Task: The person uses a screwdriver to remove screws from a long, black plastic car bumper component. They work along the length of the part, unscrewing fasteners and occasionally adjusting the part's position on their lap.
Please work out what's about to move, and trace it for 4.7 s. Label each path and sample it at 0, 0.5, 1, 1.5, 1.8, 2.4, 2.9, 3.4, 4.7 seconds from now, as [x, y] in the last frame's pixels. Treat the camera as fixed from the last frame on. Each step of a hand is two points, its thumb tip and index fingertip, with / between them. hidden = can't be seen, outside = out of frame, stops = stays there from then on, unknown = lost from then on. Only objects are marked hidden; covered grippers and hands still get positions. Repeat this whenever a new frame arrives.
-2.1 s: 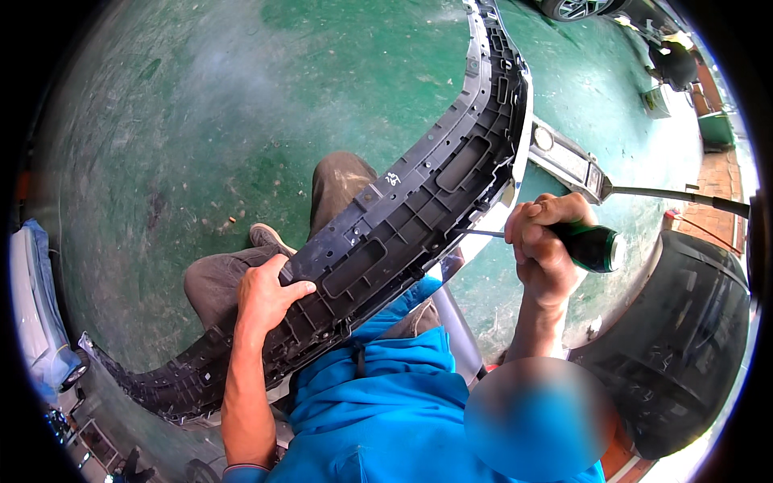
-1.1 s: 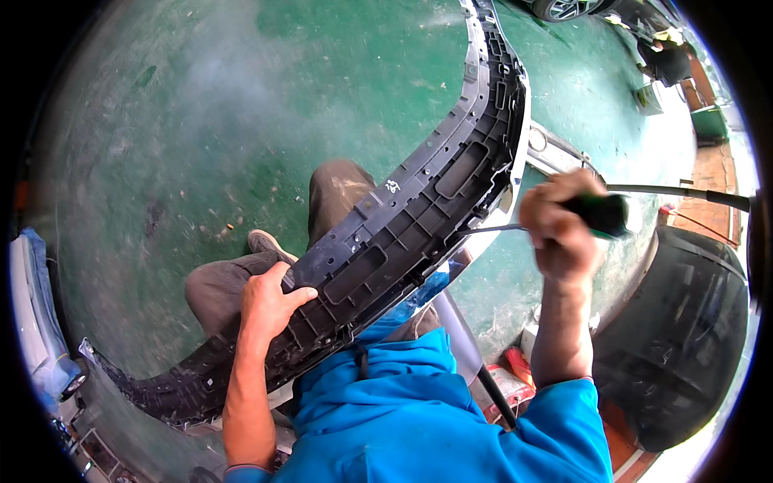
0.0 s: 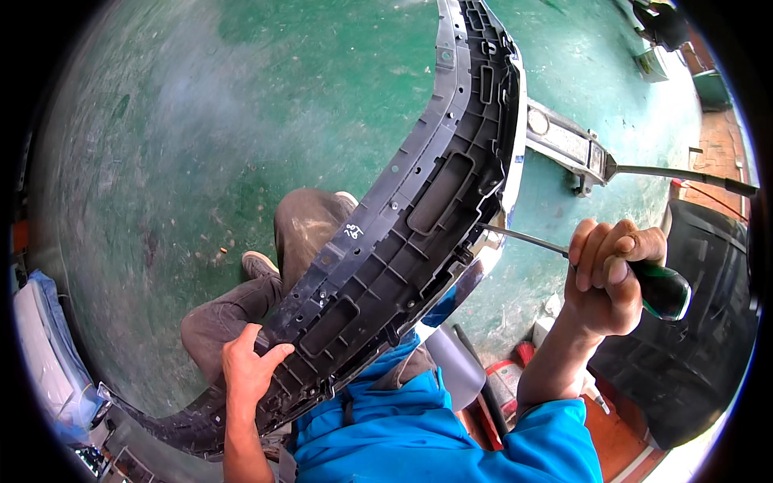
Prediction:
long black plastic bumper part: [271, 389] [265, 392] [252, 404] [260, 404] stops
screwdriver with green and black handle: [594, 262] [576, 238] [582, 231] [366, 456] [346, 449] [336, 461] [327, 444] [328, 451] [329, 474]
left hand: [290, 347]/[267, 338] [293, 347]/[268, 332] [261, 380]/[243, 359] [265, 376]/[245, 361] stops
right hand: [616, 274]/[627, 245] [579, 220]/[580, 199] [593, 201]/[592, 178] outside/[386, 479] [357, 475]/[367, 458] outside/[354, 477] [331, 462]/[339, 449] [342, 475]/[337, 460] outside

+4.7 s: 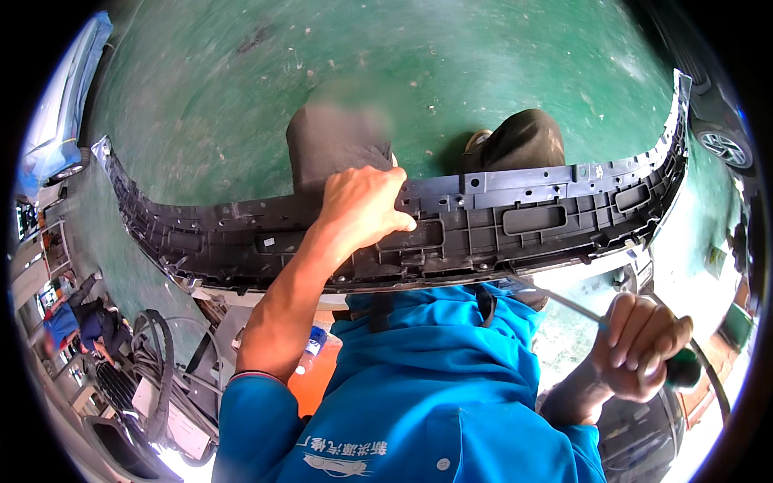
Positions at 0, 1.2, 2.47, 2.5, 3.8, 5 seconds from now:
long black plastic bumper part: [362, 254] [366, 249] [377, 252] [376, 251] [313, 277] [317, 282]
screwdriver with green and black handle: [621, 332] [540, 336] [519, 332] [521, 333] [485, 426] [422, 407]
left hand: [407, 222]/[388, 192] [411, 223]/[394, 190] [409, 214]/[392, 188] [408, 214]/[392, 186] [338, 246]/[313, 220] [345, 245]/[317, 229]
right hand: [643, 367]/[656, 348] [555, 382]/[569, 352] [488, 345]/[507, 333] [490, 346]/[508, 334] [487, 468]/[507, 459] [423, 428]/[436, 419]

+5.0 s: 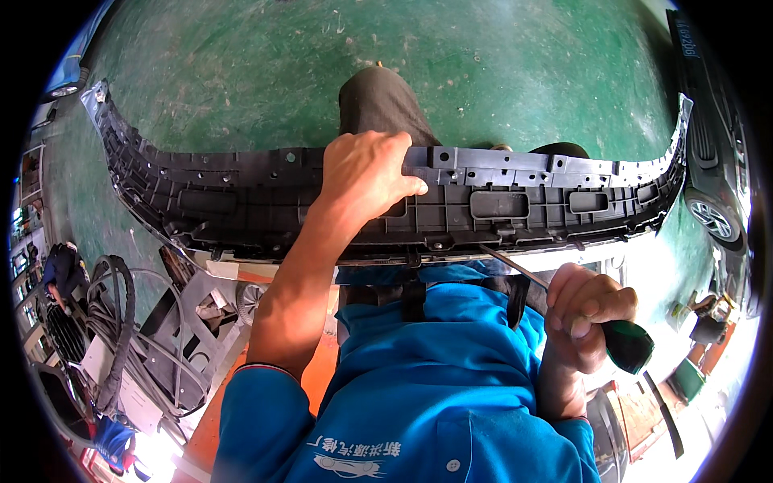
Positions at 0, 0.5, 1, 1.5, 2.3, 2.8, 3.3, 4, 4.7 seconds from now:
long black plastic bumper part: [372, 227] [373, 226] [375, 224] [374, 224] [413, 220] stops
screwdriver with green and black handle: [574, 307] [569, 292] [578, 296] [596, 323] [491, 326] [488, 322] [482, 330] [462, 335] [475, 337]
left hand: [419, 186]/[392, 163] [418, 185]/[392, 163] [419, 184]/[391, 162] [422, 184]/[395, 160] [430, 186]/[405, 162] [432, 186]/[407, 162] [434, 187]/[410, 163] stops
right hand: [579, 334]/[591, 316] [574, 312]/[583, 295] [569, 297]/[584, 279] [606, 347]/[625, 329] [490, 365]/[511, 340] [491, 360]/[506, 340] [472, 372]/[499, 357] [441, 364]/[451, 366] [464, 353]/[481, 349]

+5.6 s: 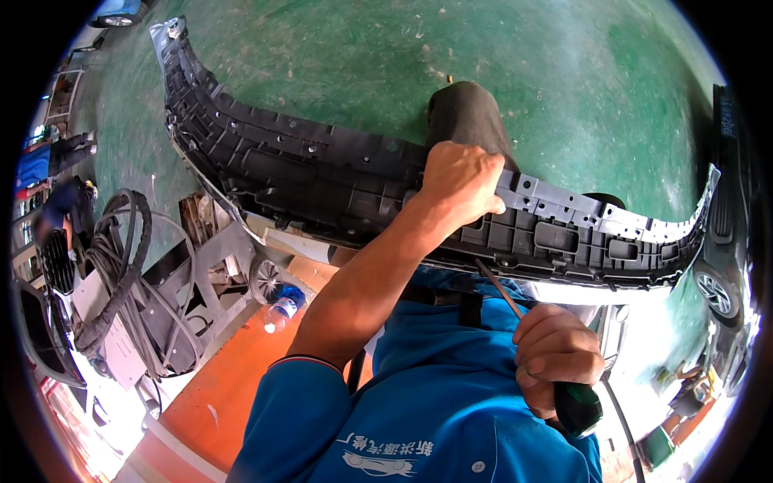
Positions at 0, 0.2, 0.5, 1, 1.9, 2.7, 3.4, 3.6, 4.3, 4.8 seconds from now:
screwdriver with green and black handle: [539, 345] [535, 335] [548, 334] [551, 333] [557, 321] [569, 331] [559, 328] [562, 321] [567, 326] [558, 317]
right hand: [507, 366]/[533, 369] [505, 358]/[529, 358] [522, 360]/[548, 356] [527, 360]/[553, 359] [545, 345]/[561, 334] [569, 361]/[587, 346] [560, 355]/[574, 347] [563, 351]/[576, 338] [573, 358]/[582, 342] [549, 338]/[568, 329]

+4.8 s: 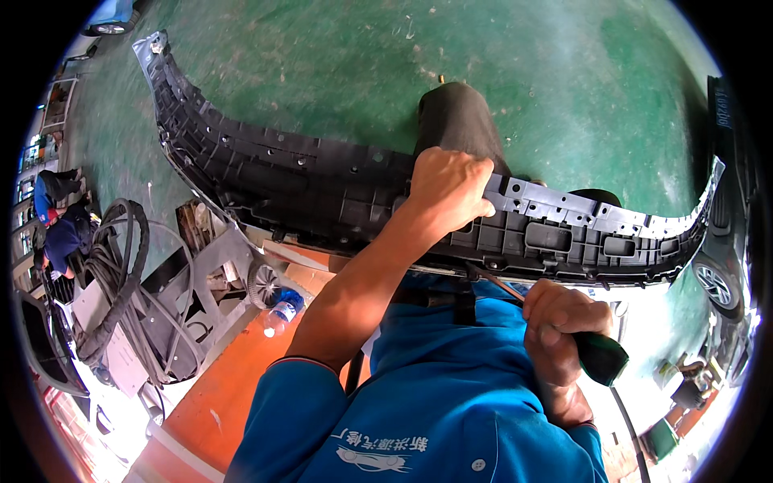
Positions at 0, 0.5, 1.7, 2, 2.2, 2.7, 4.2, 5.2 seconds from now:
long black plastic bumper part: [463, 235] [461, 231] [486, 232] [501, 226] [497, 228] [500, 224] [494, 232] [499, 233]
screwdriver with green and black handle: [550, 318] [546, 300] [556, 293] [557, 296] [551, 296] [552, 304] [480, 344] [459, 349]
left hand: [488, 209]/[470, 184] [485, 202]/[476, 179] [487, 209]/[480, 174] [277, 134]/[221, 118] [190, 179]/[154, 194] [229, 214]/[241, 198] [238, 230]/[248, 214] [244, 236]/[252, 218]
right hand: [540, 339]/[560, 329] [531, 304]/[548, 301] [552, 307]/[560, 265] [557, 304]/[561, 269] [556, 306]/[558, 268] [557, 317]/[558, 273] [478, 437]/[483, 427] [443, 428]/[442, 418]

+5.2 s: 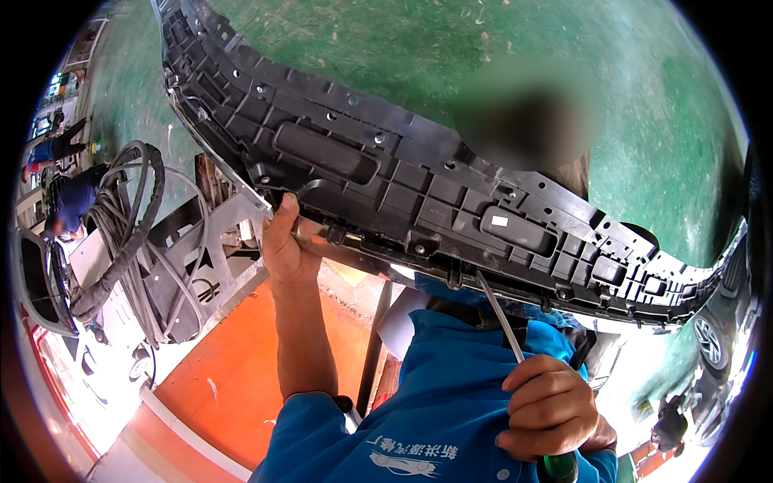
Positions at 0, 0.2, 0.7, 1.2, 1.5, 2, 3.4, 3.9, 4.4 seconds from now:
long black plastic bumper part: [568, 254] [568, 254] [564, 253] [552, 258] [540, 261] [530, 259] stops
screwdriver with green and black handle: [527, 374] [526, 365] [522, 362] [538, 386] [469, 364] [455, 351] [457, 347] [457, 341] [457, 353]
left hand: [284, 198]/[296, 178] [290, 193]/[296, 171] [295, 192]/[307, 170] [296, 198]/[306, 182] [299, 203]/[302, 181] stops
right hand: [495, 450]/[500, 443] [493, 425]/[505, 426] [485, 434]/[507, 389] [527, 470]/[547, 435] [454, 427]/[467, 407] [441, 407]/[454, 389] [442, 407]/[460, 390] [445, 388]/[454, 378] [450, 398]/[452, 391]

